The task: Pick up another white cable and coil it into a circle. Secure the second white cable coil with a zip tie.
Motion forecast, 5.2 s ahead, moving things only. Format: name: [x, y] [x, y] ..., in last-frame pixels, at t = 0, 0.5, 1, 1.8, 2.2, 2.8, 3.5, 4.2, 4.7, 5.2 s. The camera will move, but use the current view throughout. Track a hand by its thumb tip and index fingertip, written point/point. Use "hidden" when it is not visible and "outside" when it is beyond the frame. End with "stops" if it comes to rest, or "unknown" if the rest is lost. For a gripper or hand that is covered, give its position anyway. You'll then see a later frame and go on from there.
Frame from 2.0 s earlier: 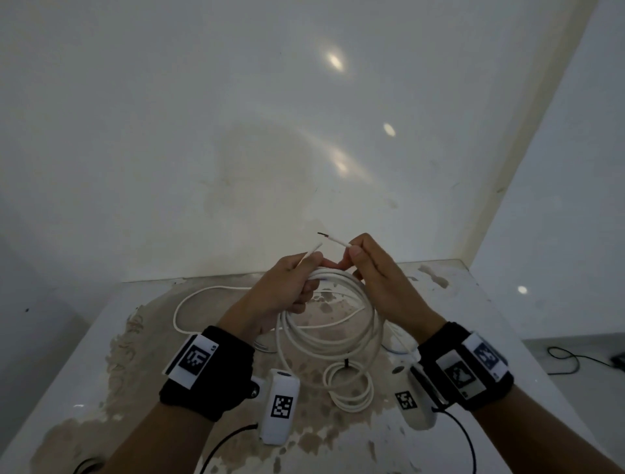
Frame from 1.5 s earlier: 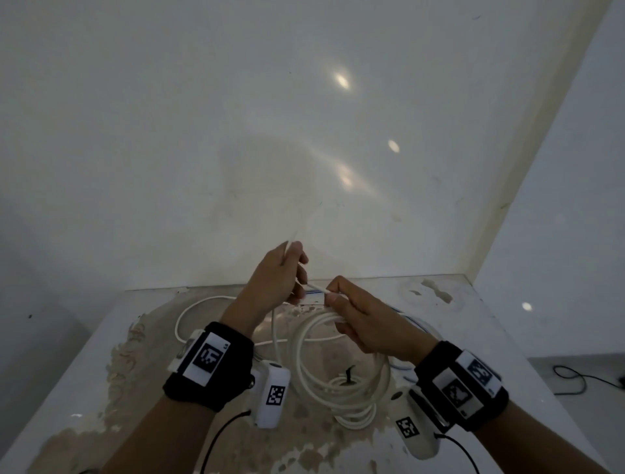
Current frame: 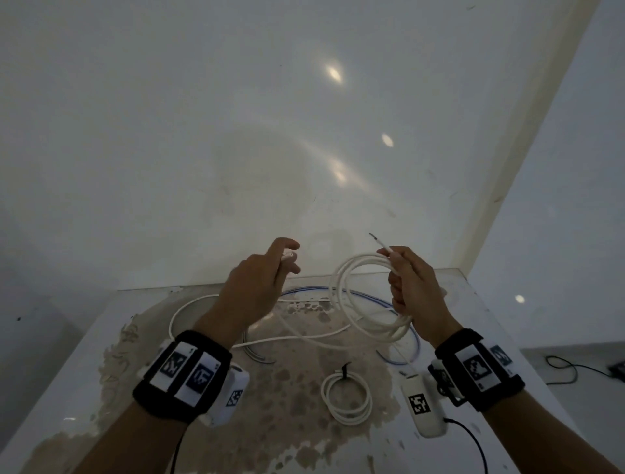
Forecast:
long white cable: [367, 298] [350, 336] [339, 333] [338, 307] [328, 283] [306, 305] [252, 385] [264, 399] [271, 392] [307, 353]
black zip tie: hidden hidden hidden hidden hidden hidden hidden [105, 473] [106, 448] [283, 370]
left hand: [291, 253]/[297, 250] [311, 225]/[327, 214] [346, 246]/[361, 251] [340, 277]/[340, 274] [314, 252]/[315, 263] [286, 278]/[283, 290] [157, 425]/[159, 422] outside [88, 457]/[80, 464] [258, 374]/[273, 374]
right hand: [397, 253]/[381, 258] [344, 291]/[336, 297] [345, 260]/[327, 296] [371, 248]/[348, 270] [376, 250]/[366, 257] [324, 280]/[313, 289] [269, 347]/[268, 371] [281, 362]/[286, 385] [293, 355]/[286, 380] [332, 327]/[312, 348]

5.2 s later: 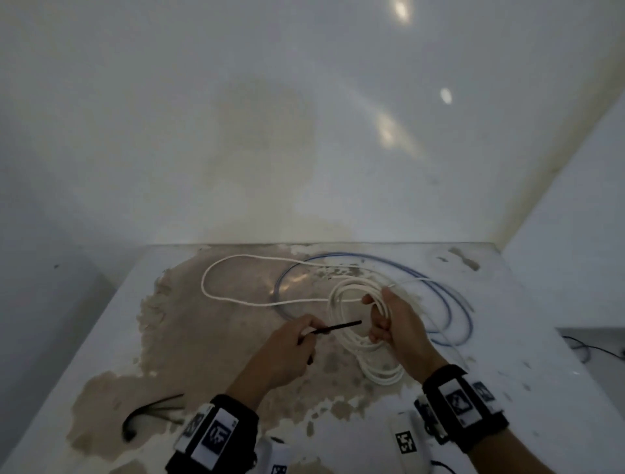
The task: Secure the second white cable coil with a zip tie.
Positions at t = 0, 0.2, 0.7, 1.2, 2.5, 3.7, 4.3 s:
long white cable: [357, 313] [376, 298] [393, 289] [395, 286] [396, 342] [405, 337] [412, 334]
black zip tie: [334, 327] [361, 298] [390, 290] [403, 276] [396, 275] [402, 271] [413, 273]
left hand: [309, 329]/[324, 331] [345, 306]/[358, 312] [390, 283]/[404, 287] [384, 275]/[409, 282] [391, 280]/[390, 283] [398, 270]/[397, 281] [408, 272]/[407, 293]
right hand: [384, 289]/[363, 308] [405, 278]/[382, 300] [420, 271]/[421, 283] [425, 263]/[407, 264] [410, 284]/[404, 282] [411, 283]/[403, 262] [427, 286]/[417, 259]

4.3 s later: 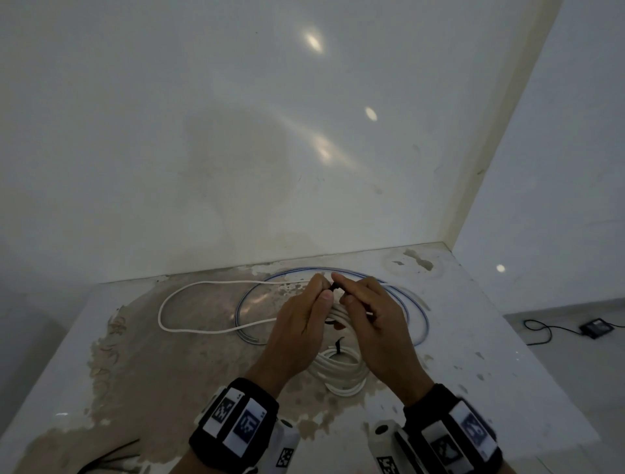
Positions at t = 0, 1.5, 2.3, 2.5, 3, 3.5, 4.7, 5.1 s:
long white cable: [337, 347] [355, 331] [356, 336] [356, 337] [356, 340] [357, 341] [354, 343] [362, 339]
black zip tie: [335, 287] [352, 281] [342, 285] [348, 287] [349, 289] [344, 289] [331, 290] [344, 296]
left hand: [328, 287]/[330, 307] [347, 279]/[356, 281] [334, 261]/[335, 271] [345, 263]/[346, 270] [341, 266]/[341, 276] [328, 271]/[333, 269] [329, 279]/[331, 293] [339, 283]/[337, 293]
right hand: [351, 297]/[338, 273] [360, 291]/[354, 284] [362, 305]/[350, 319] [365, 296]/[353, 299] [353, 294]/[346, 309] [347, 297]/[345, 314] [344, 304]/[344, 311] [350, 301]/[349, 304]

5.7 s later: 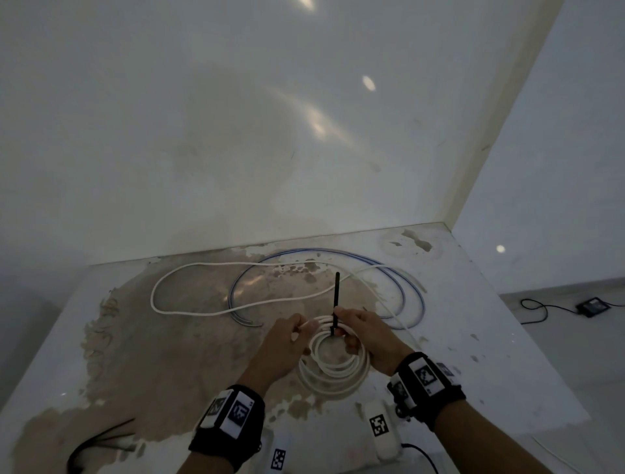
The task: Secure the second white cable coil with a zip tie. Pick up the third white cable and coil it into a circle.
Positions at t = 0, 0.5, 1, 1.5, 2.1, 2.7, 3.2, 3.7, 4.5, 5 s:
long white cable: [333, 356] [282, 377] [288, 367] stops
white cable: [244, 288] [244, 288] [244, 288] [251, 285] [268, 278] [298, 198] [308, 216] [346, 252] [327, 234] [313, 226]
black zip tie: [336, 298] [275, 327] [286, 320] [292, 320] stops
left hand: [316, 320]/[307, 336] [264, 349]/[271, 360] [279, 348]/[269, 338] [291, 376]/[281, 355] [288, 349]/[281, 324] [296, 193]/[295, 212] [286, 180]/[300, 174] [329, 207]/[354, 205] [318, 201]/[329, 207] [293, 197]/[306, 207]
right hand: [336, 308]/[333, 326] [342, 349]/[346, 333] [353, 369]/[351, 355] [409, 327]/[414, 331] [405, 204]/[410, 209] [437, 136]/[436, 147] [345, 243]/[363, 258] [332, 203]/[341, 227] [357, 194]/[351, 226] [350, 186]/[342, 209]

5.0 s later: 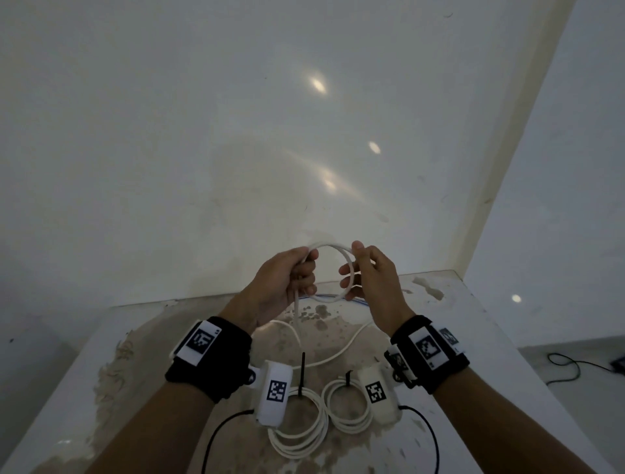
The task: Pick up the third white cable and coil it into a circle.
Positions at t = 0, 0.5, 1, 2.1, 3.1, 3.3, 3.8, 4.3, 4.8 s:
white cable: [324, 275] [305, 252] [242, 247] [304, 266] [277, 277] [306, 280] [307, 278] [276, 285] [316, 288]
left hand: [306, 251]/[318, 261] [281, 223]/[285, 234] [215, 216]/[222, 226] [280, 247]/[291, 246] [257, 250]/[265, 263] [288, 253]/[299, 264] [288, 249]/[289, 258] [269, 251]/[259, 265] [305, 244]/[310, 270]
right hand: [357, 242]/[350, 261] [306, 271]/[288, 298] [364, 271]/[370, 287] [302, 298]/[301, 312] [387, 236]/[379, 245] [341, 248]/[325, 242] [316, 325]/[307, 317] [403, 287]/[418, 304] [344, 265]/[327, 266]

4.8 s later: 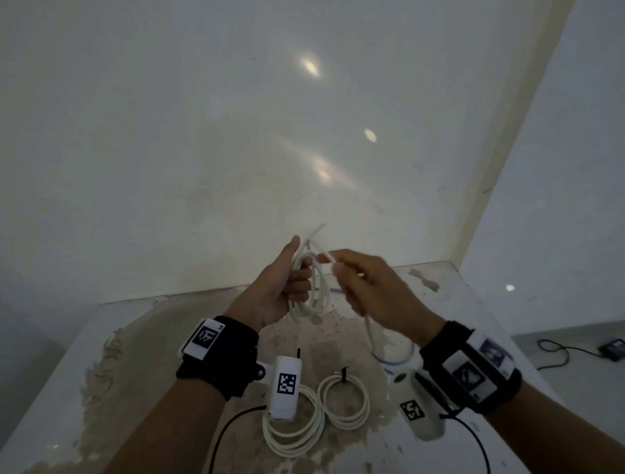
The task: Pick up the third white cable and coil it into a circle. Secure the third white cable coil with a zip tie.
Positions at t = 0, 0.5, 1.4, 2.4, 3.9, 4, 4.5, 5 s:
white cable: [311, 283] [313, 278] [315, 301] [321, 281] [313, 318] [305, 322] [205, 393] outside
left hand: [298, 239]/[304, 266] [299, 247]/[294, 262] [313, 272]/[322, 289] [292, 251]/[289, 281] [284, 272]/[291, 307] [278, 276]/[284, 311] [167, 356]/[176, 387] outside
right hand: [340, 262]/[322, 262] [311, 338]/[303, 357] [342, 271]/[341, 269] [343, 299]/[333, 309] [320, 305]/[320, 294] [314, 309]/[317, 294] [205, 374]/[215, 363] [110, 468]/[111, 473]

